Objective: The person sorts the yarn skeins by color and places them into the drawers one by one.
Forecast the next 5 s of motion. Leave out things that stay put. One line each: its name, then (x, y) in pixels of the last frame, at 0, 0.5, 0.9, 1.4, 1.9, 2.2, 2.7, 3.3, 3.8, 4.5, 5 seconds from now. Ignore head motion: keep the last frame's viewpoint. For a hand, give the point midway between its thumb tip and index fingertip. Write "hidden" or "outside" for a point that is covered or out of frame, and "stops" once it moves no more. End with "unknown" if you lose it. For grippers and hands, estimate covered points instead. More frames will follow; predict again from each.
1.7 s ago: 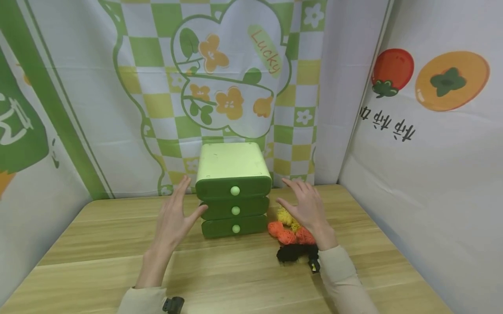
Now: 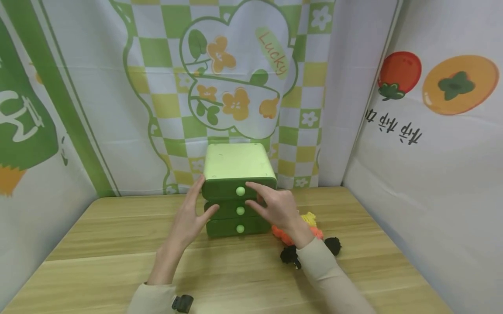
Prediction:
green top drawer with round knob: (240, 188) (240, 189) (240, 190) (240, 196) stops
right hand: (239, 193) (234, 193) (233, 193) (235, 199) (236, 202) (236, 202) (255, 196) (274, 192) (281, 191) (279, 201) (279, 208)

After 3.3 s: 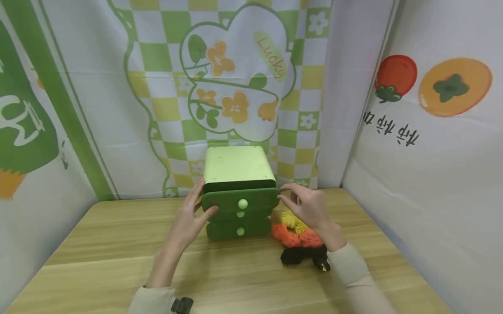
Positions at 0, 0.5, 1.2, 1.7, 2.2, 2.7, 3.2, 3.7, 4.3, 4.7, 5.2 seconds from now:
yellow yarn skein: (289, 219) (289, 219) (289, 219) (289, 219) (286, 219) (285, 219) (286, 219) (285, 218) (283, 199) (278, 182) (264, 175)
right hand: (274, 193) (281, 193) (279, 203) (278, 210) (281, 216) (281, 221) (280, 221) (280, 216) (280, 197) (279, 180) (267, 172)

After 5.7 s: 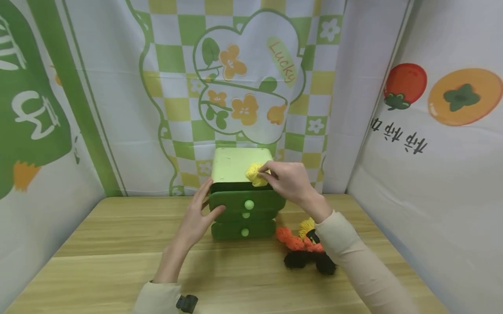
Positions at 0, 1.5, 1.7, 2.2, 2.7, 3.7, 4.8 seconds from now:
yellow yarn skein: (257, 174) (234, 182) (237, 182) (233, 185) (232, 184) (226, 190) (226, 190)
right hand: (252, 175) (225, 185) (232, 177) (237, 186) (232, 182) (233, 183) (274, 176)

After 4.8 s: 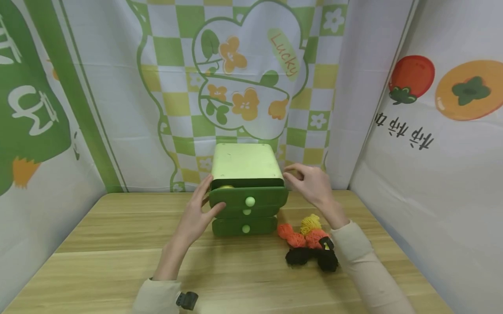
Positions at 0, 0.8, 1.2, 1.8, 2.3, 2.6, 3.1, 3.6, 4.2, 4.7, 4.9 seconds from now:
right hand: (276, 173) (290, 185) (294, 195) (299, 208) (298, 216) (297, 219) (299, 221) (299, 222) (301, 218) (301, 209) (301, 206)

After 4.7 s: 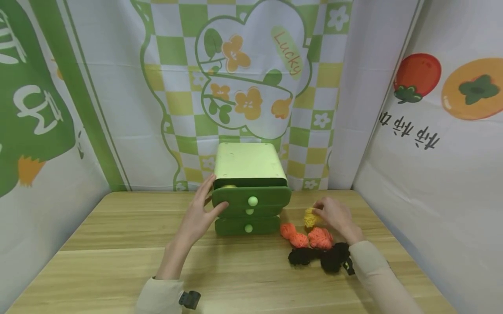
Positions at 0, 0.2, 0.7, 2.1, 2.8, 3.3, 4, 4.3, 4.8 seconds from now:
yellow yarn skein: (311, 218) (311, 214) (309, 201) (296, 171) (275, 170) (266, 178) (262, 180) stops
right hand: (304, 209) (304, 206) (302, 196) (294, 169) (273, 166) (263, 172) (253, 180) (255, 177) (262, 178)

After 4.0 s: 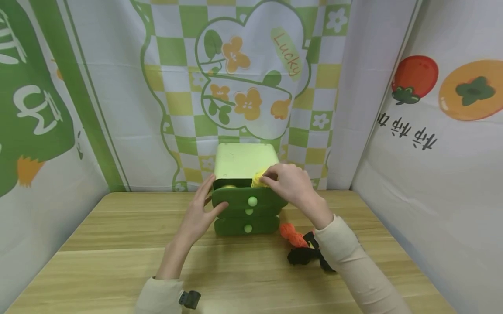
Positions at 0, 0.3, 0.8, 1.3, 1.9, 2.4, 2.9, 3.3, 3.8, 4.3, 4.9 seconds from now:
right hand: (253, 180) (255, 177) (261, 178) (259, 176) (254, 177) (257, 177) (257, 182) (251, 194) (245, 202) (244, 202) (244, 197)

